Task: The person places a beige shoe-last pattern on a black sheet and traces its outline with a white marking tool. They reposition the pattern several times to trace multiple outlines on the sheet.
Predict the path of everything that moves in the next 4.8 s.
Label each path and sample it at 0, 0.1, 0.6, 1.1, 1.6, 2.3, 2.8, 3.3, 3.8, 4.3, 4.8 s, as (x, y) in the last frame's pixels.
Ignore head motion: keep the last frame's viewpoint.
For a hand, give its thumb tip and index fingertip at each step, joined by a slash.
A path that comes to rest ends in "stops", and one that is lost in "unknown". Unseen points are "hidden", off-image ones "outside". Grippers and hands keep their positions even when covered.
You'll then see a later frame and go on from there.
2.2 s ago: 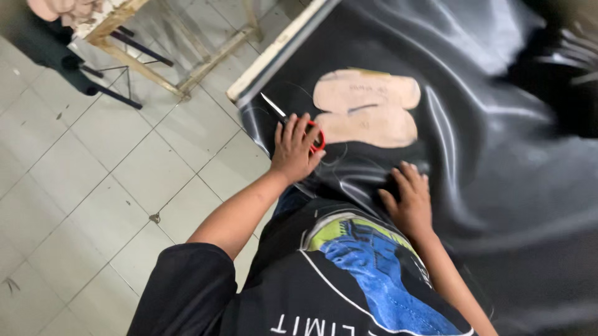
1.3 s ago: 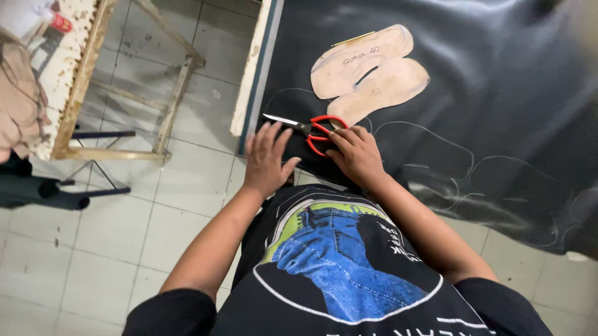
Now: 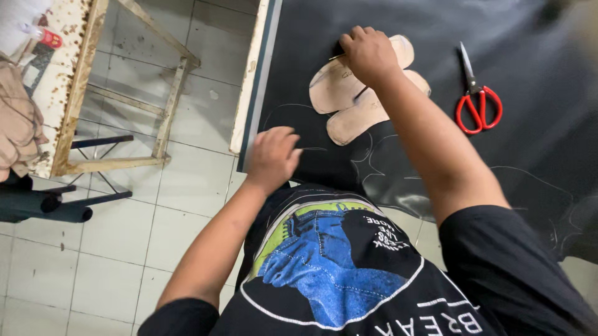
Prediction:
beige shoe pattern: (360, 91) (360, 91) (363, 79) (344, 69) (337, 69) stops
thin yellow marking pen: (336, 57) (336, 59) (405, 65) (396, 110) hidden hidden hidden hidden hidden hidden hidden
left hand: (299, 153)/(296, 138) (317, 155)/(316, 136) (339, 134)/(338, 110) (292, 102)/(287, 80) (286, 97)/(281, 79) (285, 98)/(281, 81) (281, 98)/(280, 82) (281, 95)/(280, 81) (279, 96)/(278, 81) (279, 96)/(278, 81) (300, 93)/(306, 89)
right hand: (346, 53)/(348, 45) (349, 53)/(352, 51) (411, 77)/(411, 73) (384, 123)/(399, 103) (380, 130)/(390, 111) (381, 130)/(387, 113) stops

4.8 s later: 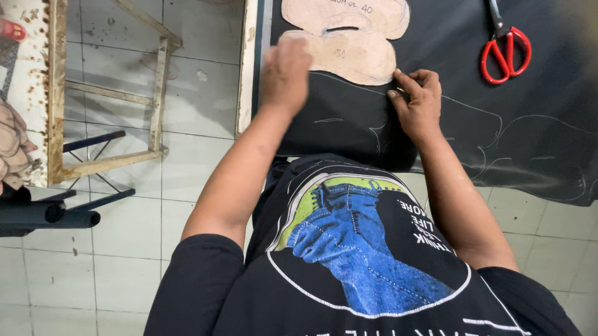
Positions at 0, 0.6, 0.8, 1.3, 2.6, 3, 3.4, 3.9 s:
beige shoe pattern: (343, 32) (344, 35) (344, 31) (344, 29) (369, 26) (327, 45) (339, 36) (344, 36)
thin yellow marking pen: hidden (376, 50) (345, 47) hidden hidden hidden hidden (420, 12)
left hand: (304, 62)/(309, 57) (360, 82)/(352, 54) (363, 91)/(361, 68) (361, 101)/(362, 80) (361, 96)/(365, 80) (358, 90)/(354, 70) (358, 86)/(351, 69) (350, 89)/(348, 67)
right hand: (392, 94)/(397, 73) (380, 63)/(382, 44) (352, 61)/(351, 38) (331, 62)/(328, 55) (292, 30)/(293, 28) (296, 16)/(298, 13) outside (421, 9)/(424, 7)

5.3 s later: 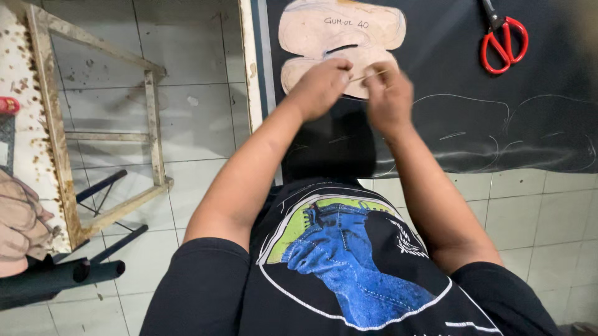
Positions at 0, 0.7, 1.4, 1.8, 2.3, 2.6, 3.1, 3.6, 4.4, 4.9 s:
beige shoe pattern: (341, 48) (358, 41) (355, 47) (344, 42) (329, 32) (330, 37) outside outside outside outside
red-handled scissors: (497, 24) (497, 24) (523, 19) (510, 16) outside outside stops
thin yellow marking pen: (366, 77) (369, 39) (473, 40) (526, 41) outside (420, 58) outside outside outside outside
left hand: (346, 76)/(350, 68) (362, 95)/(372, 74) (358, 108)/(367, 79) (348, 105)/(356, 73) (335, 92)/(338, 58) (336, 96)/(337, 61) (351, 98)/(354, 55) outside outside outside
right hand: (365, 73)/(363, 72) (376, 32)/(377, 34) (517, 33)/(534, 15) (502, 48)/(524, 32) outside (407, 65)/(404, 59) outside outside outside outside

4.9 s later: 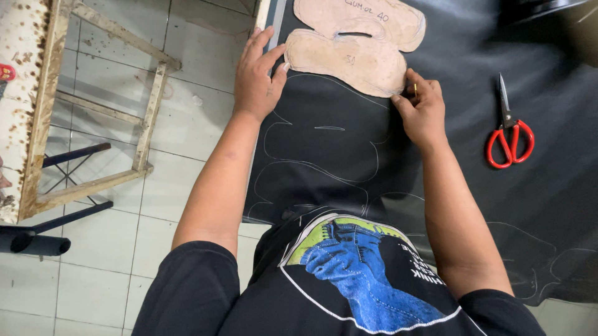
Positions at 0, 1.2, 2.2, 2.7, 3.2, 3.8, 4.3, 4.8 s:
beige shoe pattern: (353, 37) (354, 38) (363, 36) (381, 36) (350, 46) (366, 40) stops
thin yellow marking pen: (415, 90) (414, 89) (345, 74) hidden hidden outside (429, 53) (416, 56)
left hand: (283, 68)/(284, 49) (283, 66)/(283, 48) (387, 104)/(385, 74) (390, 109)/(393, 86) (381, 104)/(375, 78) (379, 105)/(374, 80) (374, 107)/(373, 81) (372, 103)/(371, 83)
right hand: (395, 98)/(409, 71) (395, 98)/(409, 72) (346, 66)/(350, 63) (304, 39)/(304, 37) (327, 7)/(331, 7) outside (438, 50)/(437, 49) (428, 54)/(429, 57)

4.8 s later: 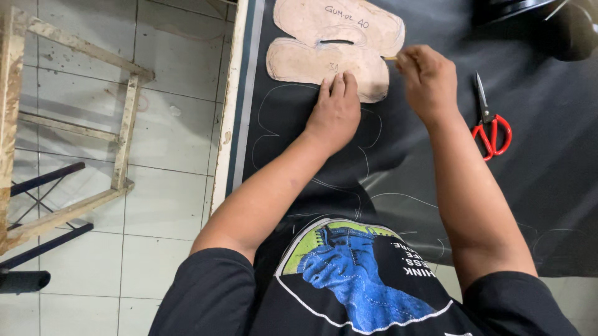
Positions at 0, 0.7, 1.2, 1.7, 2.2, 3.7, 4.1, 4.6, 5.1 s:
beige shoe pattern: (335, 44) (347, 42) (335, 40) (336, 41) (332, 40) (425, 143) (411, 154) (415, 159) (415, 159)
thin yellow marking pen: (391, 58) (326, 85) (340, 40) (362, 39) hidden hidden hidden hidden hidden
left hand: (351, 105)/(348, 86) (340, 37)/(345, 70) (343, 83)/(343, 80) (342, 83)/(340, 86) (340, 86)/(340, 85) (363, 195)/(352, 161) (360, 199)/(354, 166) (357, 198)/(358, 166) (353, 197)/(353, 165)
right hand: (402, 56)/(403, 58) (337, 86)/(338, 83) (360, 32)/(358, 33) (368, 25)/(374, 26) (401, 32)/(399, 36) (456, 163)/(464, 149) (445, 175)/(450, 167) (476, 137)/(487, 129) (476, 129)/(488, 123)

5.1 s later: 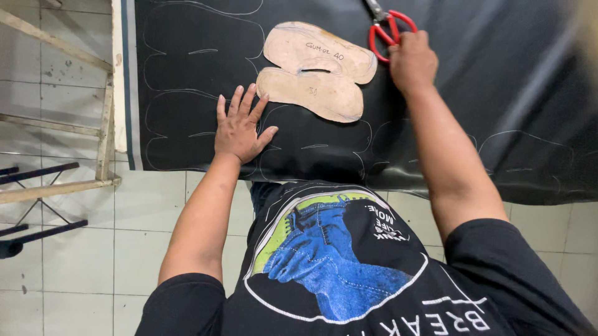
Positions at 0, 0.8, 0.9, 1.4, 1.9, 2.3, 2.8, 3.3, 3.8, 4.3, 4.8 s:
beige shoe pattern: (316, 72) (340, 67) (357, 61) (323, 71) (321, 69) (321, 70) (322, 70) (321, 70) (320, 66) (318, 57) (319, 57)
red-handled scissors: (382, 18) (441, 35) (441, 35) (441, 35) (441, 35) (441, 35) (441, 35) (441, 35) (441, 35) hidden hidden
left hand: (276, 130)/(267, 94) (276, 131)/(260, 92) (274, 128)/(256, 91) (273, 106)/(266, 85) (270, 103)/(266, 86) (270, 103)/(266, 87) (271, 102)/(264, 87) (269, 101)/(266, 87) (269, 104)/(260, 80) (261, 106)/(251, 81) (262, 108)/(252, 82)
right hand: (393, 46)/(403, 36) (374, 100)/(389, 93) (387, 95)/(404, 87) (368, 107)/(380, 90) (367, 112)/(378, 90) (368, 114)/(378, 93) (369, 115)/(379, 93) (367, 115)/(377, 93) (370, 110)/(376, 90) (350, 72)/(358, 65) (359, 72)/(367, 67)

